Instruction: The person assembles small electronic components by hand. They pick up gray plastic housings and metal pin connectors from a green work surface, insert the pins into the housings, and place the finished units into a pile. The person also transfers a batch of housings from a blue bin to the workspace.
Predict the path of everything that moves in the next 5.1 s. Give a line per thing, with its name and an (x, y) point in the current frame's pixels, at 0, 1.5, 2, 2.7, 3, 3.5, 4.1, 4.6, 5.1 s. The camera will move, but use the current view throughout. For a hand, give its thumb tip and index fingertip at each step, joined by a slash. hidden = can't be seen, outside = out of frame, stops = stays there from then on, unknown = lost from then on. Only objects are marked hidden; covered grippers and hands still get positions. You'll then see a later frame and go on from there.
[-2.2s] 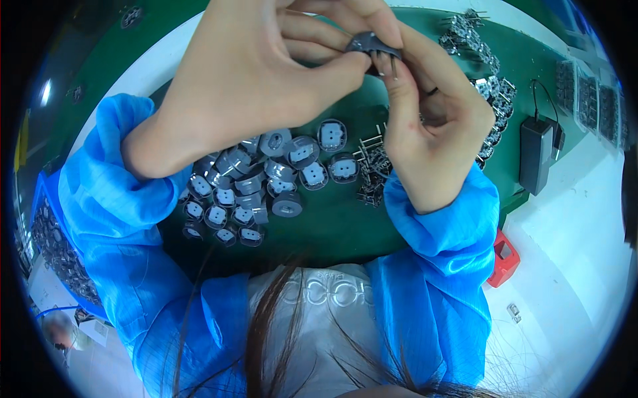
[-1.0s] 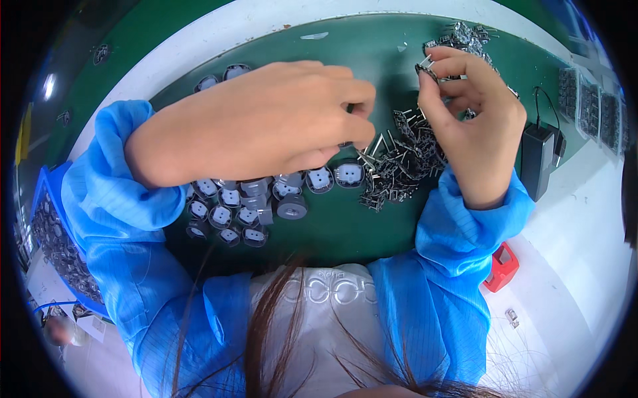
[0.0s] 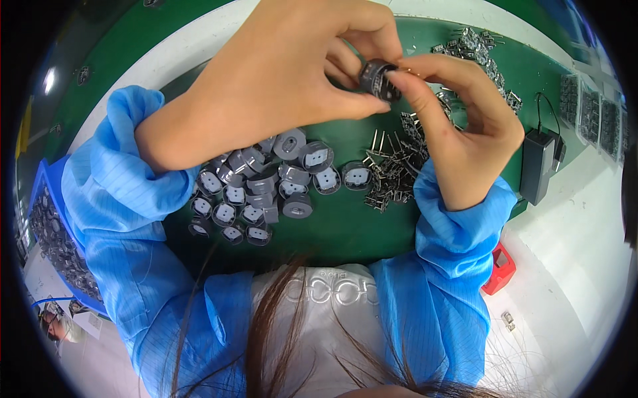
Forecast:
gray plastic housing: (377, 79) hidden hidden hidden hidden (138, 19) stops
gray plastic housing: (308, 113) (308, 113) (315, 80) (333, 76) (375, 86) (375, 90) (381, 93) (378, 80) hidden
metal two-pin connector: (375, 151) (375, 151) (364, 167) (358, 160) (387, 98) (389, 93) (391, 93) (387, 96) hidden
left hand: (375, 108)/(384, 65) outside (330, 94)/(319, 60) (314, 84)/(351, 67) (362, 113)/(388, 73) (348, 112)/(374, 72) (356, 114)/(383, 73) (360, 104)/(377, 65) outside
right hand: (402, 81)/(409, 61) (385, 152)/(384, 121) (369, 153)/(376, 141) (368, 154)/(374, 144) (399, 92)/(403, 78) (404, 84)/(407, 73) (405, 90)/(411, 76) (396, 86)/(406, 37) (412, 130)/(417, 99)

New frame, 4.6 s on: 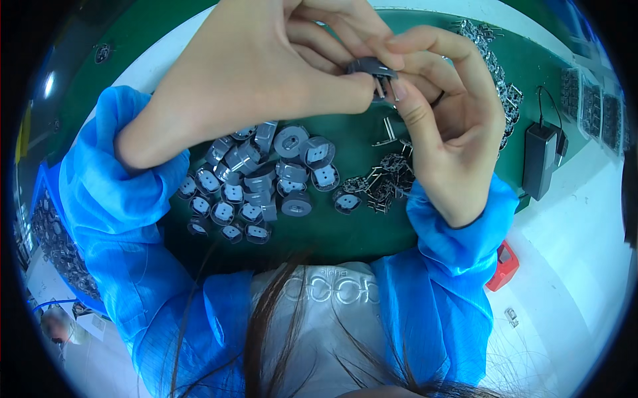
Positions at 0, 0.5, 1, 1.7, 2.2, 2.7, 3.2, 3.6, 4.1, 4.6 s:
gray plastic housing: (371, 69) hidden hidden hidden (135, 20) stops
gray plastic housing: (239, 68) (239, 68) (274, 63) (331, 62) (362, 78) (374, 69) (374, 66) hidden hidden hidden
gray plastic housing: (255, 95) (255, 95) (299, 82) (368, 66) (368, 66) (368, 66) (368, 66) (368, 66) (367, 87) (374, 104)
metal two-pin connector: hidden hidden (406, 59) (402, 76) (378, 83) (387, 70) (388, 83) hidden hidden hidden
left hand: (356, 96)/(373, 57) outside (279, 70)/(307, 53) (314, 84)/(341, 55) (372, 127)/(362, 68) (382, 101)/(388, 65) (364, 92)/(382, 65) outside (338, 75)/(378, 73) (352, 112)/(383, 87)
right hand: (393, 77)/(402, 28) (412, 123)/(416, 92) (404, 76)/(406, 63) (405, 79)/(413, 58) (387, 85)/(396, 60) (399, 69)/(406, 55) (385, 78)/(374, 18) (411, 98)/(417, 70) (408, 101)/(411, 87) (415, 98)/(418, 81)

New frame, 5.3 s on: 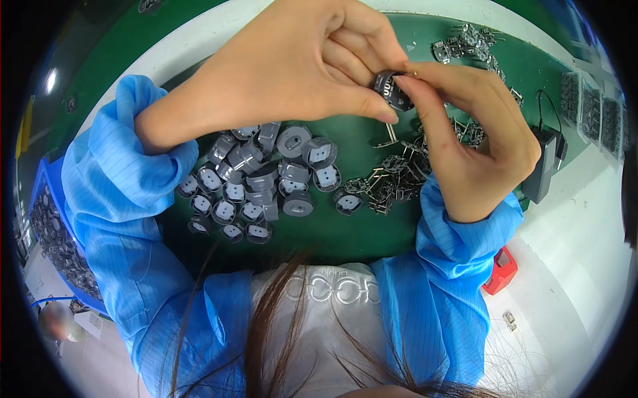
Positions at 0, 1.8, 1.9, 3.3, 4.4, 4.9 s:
gray plastic housing: (391, 89) hidden hidden (126, 20) stops
gray plastic housing: (320, 152) (339, 96) (339, 85) (374, 84) (350, 89) (358, 66)
metal two-pin connector: hidden (394, 109) (393, 106) (398, 84) stops
left hand: (363, 113)/(382, 74) (331, 121)/(347, 100) (334, 106)/(350, 83) (374, 116)/(360, 76) (378, 122)/(377, 78) (370, 72)/(385, 45)
right hand: (417, 80)/(419, 64) (393, 105)/(394, 87) (393, 102)/(394, 82) (401, 73)/(400, 57) (409, 81)/(407, 61) (386, 77)/(384, 38)

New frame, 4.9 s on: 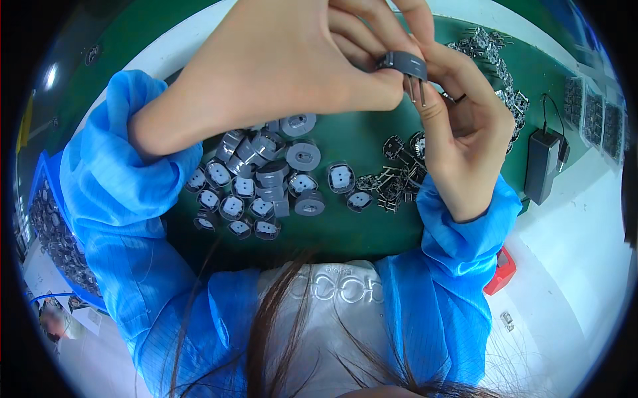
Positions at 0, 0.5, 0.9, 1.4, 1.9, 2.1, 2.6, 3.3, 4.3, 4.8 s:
gray plastic housing: (403, 65) hidden hidden hidden hidden hidden (102, 56) stops
gray plastic housing: (298, 123) (298, 123) (320, 126) (402, 114) (397, 118) (413, 123) (408, 82) hidden (74, 123) (74, 123)
gray plastic housing: hidden (342, 123) (342, 123) (342, 123) (342, 123) (342, 123) (342, 123) (344, 93) (398, 105) (401, 110)
metal two-pin connector: (394, 148) (394, 148) (386, 108) (406, 114) (402, 100) (414, 100) (407, 84) hidden hidden hidden
left hand: (395, 71)/(408, 46) outside (294, 111)/(333, 95) (390, 119)/(390, 67) (383, 112)/(385, 74) (392, 112)/(400, 80) (386, 85)/(405, 56) (325, 110)/(369, 84) (376, 115)/(395, 77) (379, 111)/(396, 73)
right hand: (405, 77)/(403, 38) (388, 165)/(412, 152) (398, 100)/(402, 93) (414, 94)/(427, 74) (412, 80)/(425, 70) (413, 80)/(424, 67) (401, 73)/(392, 26) (459, 76)/(441, 56) (417, 79)/(425, 71) (414, 78)/(428, 74)

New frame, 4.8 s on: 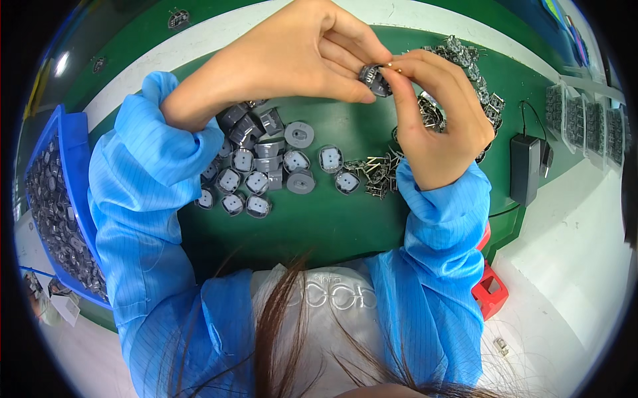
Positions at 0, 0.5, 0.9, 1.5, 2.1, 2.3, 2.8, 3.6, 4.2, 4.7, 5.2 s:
gray plastic housing: (374, 80) (371, 76) hidden hidden hidden (95, 78) stops
gray plastic housing: (296, 162) (296, 162) (296, 162) (308, 163) (348, 109) (361, 90) (379, 79) (374, 81) hidden hidden hidden
gray plastic housing: (298, 134) (298, 134) (298, 134) (298, 134) (298, 134) (298, 134) (298, 134) (298, 134) (298, 134) (311, 113) (300, 135)
metal two-pin connector: hidden hidden hidden hidden hidden (426, 79) (435, 87) (377, 89) hidden hidden hidden
left hand: (362, 97)/(376, 70) (362, 81)/(377, 61) outside (307, 154)/(328, 143) (333, 120)/(363, 94) (348, 102)/(372, 78) (363, 102)/(377, 77) (357, 96)/(372, 71) outside (302, 121)/(322, 100) (330, 90)/(353, 54)
right hand: (390, 70)/(399, 62) (361, 91)/(371, 38) (432, 77)/(435, 62) (423, 93)/(426, 86) (426, 91)/(401, 67) (432, 80)/(416, 47) (428, 75)/(419, 62) (381, 79)/(382, 47) (382, 87)/(385, 68) (394, 89)/(378, 67) (489, 68)/(482, 49)

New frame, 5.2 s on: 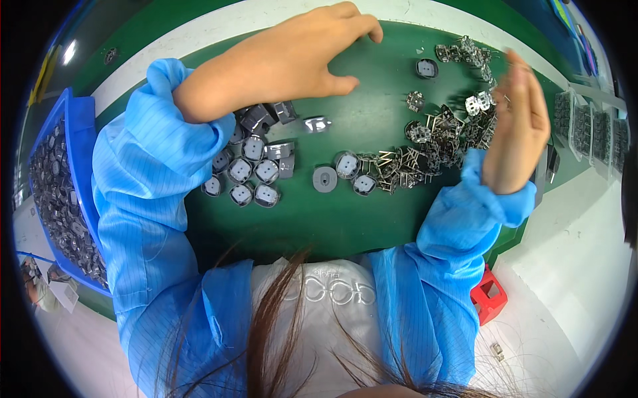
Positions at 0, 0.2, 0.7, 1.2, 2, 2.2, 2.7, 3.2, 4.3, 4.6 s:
gray plastic housing: (317, 124) (317, 124) (373, 57) (396, 79) (393, 76) (393, 74) (396, 60) hidden hidden hidden
gray plastic housing: (427, 69) (427, 69) (427, 69) (427, 69) (427, 69) (427, 69) (427, 69) (427, 69) (377, 75) (387, 83)
metal two-pin connector: (415, 100) (415, 100) (401, 88) (406, 81) (403, 80) (400, 84) (402, 74) hidden hidden hidden
metal two-pin connector: hidden hidden hidden hidden hidden hidden hidden (411, 106) (391, 88) (398, 86)
left hand: (350, 82)/(375, 48) (324, 131)/(359, 101) (370, 81)/(391, 54) (397, 102)/(391, 61) (385, 95)/(398, 75) (375, 88)/(394, 74) (370, 55)/(398, 47) outside (368, 88)/(387, 65) (377, 103)/(386, 73)
right hand: (507, 73)/(500, 54) (514, 74)/(507, 60) (405, 81)/(404, 68) (407, 76)/(416, 62) (404, 79)/(409, 56) (397, 87)/(399, 42) (417, 74)/(419, 38) (411, 109)/(408, 88) (399, 81)/(402, 70) (404, 79)/(412, 67)

